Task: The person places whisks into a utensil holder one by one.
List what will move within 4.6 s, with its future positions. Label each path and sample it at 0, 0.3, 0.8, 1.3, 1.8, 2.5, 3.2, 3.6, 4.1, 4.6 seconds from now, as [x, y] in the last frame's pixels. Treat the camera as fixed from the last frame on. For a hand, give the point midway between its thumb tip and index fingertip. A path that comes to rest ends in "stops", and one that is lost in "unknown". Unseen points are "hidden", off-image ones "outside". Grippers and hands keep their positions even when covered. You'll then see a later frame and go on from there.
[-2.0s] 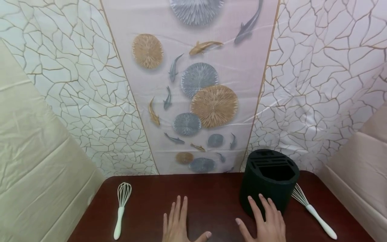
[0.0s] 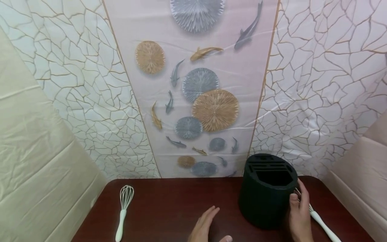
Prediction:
dark green utensil holder: [268, 191] [268, 191] [267, 191] [256, 196] [247, 199] [231, 200] [216, 197] [211, 193] stops
left hand: [229, 217] [228, 217] [228, 215] [227, 203] [223, 192] [222, 180] [209, 175] [205, 171] stops
right hand: [298, 180] [298, 171] [289, 165] [278, 170] [269, 173] [248, 178] [231, 175] [225, 170] [221, 174] [220, 174]

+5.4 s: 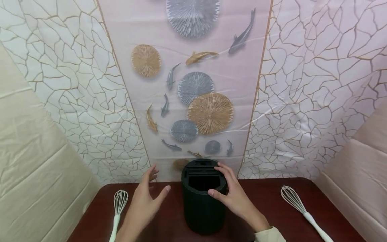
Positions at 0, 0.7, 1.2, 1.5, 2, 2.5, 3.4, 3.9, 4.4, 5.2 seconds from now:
white whisk: [117, 217] [117, 217] [117, 217] [117, 217] [118, 216] [121, 214] [123, 210] [125, 206] [128, 203] [141, 195]
left hand: [167, 174] [134, 180] [120, 192] [118, 201] [122, 210] [126, 210] [127, 202] [129, 198] [133, 193] [145, 185]

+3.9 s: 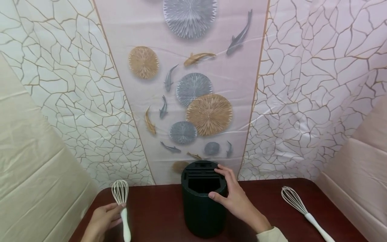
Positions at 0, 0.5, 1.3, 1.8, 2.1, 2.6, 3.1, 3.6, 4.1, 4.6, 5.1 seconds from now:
white whisk: [123, 210] [127, 207] [140, 198] [146, 193] [150, 189] [157, 182] [162, 174] [168, 163] [174, 166] [183, 170] [188, 177]
left hand: [127, 202] [132, 197] [144, 188] [151, 183] [155, 181] [161, 176] [164, 166] [168, 155] [172, 157] [178, 158] [181, 160]

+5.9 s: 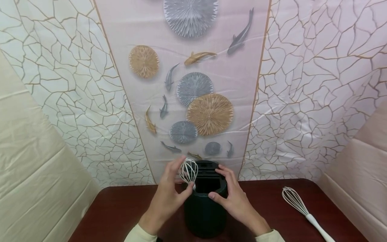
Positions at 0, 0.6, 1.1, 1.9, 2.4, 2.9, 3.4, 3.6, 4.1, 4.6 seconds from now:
left hand: [194, 170] [199, 176] [201, 179] [198, 175] [202, 176] stops
right hand: [216, 179] [216, 179] [216, 179] [217, 179] [217, 178] [217, 179] [233, 177] [240, 178] [272, 177] [296, 182]

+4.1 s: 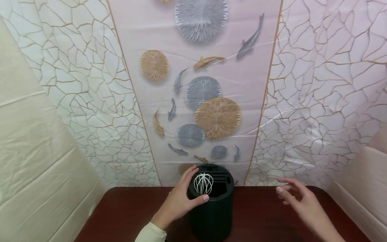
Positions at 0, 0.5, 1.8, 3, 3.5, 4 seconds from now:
white whisk: [320, 226] [320, 226] [319, 226] [310, 222] [305, 217] [299, 211]
right hand: [280, 183] [305, 189] [319, 215] [307, 214] [304, 208] [297, 200]

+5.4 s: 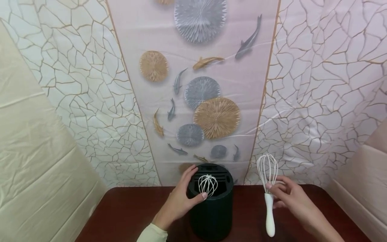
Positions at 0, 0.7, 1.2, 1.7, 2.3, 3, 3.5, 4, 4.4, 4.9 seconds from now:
white whisk: [268, 194] [262, 190] [259, 186] [254, 178] [248, 173] [240, 157] [232, 157] [221, 170] [219, 179] [218, 184]
right hand: [271, 180] [263, 174] [263, 170] [259, 160] [257, 155] [251, 139] [240, 141] [227, 157] [226, 160] [224, 168]

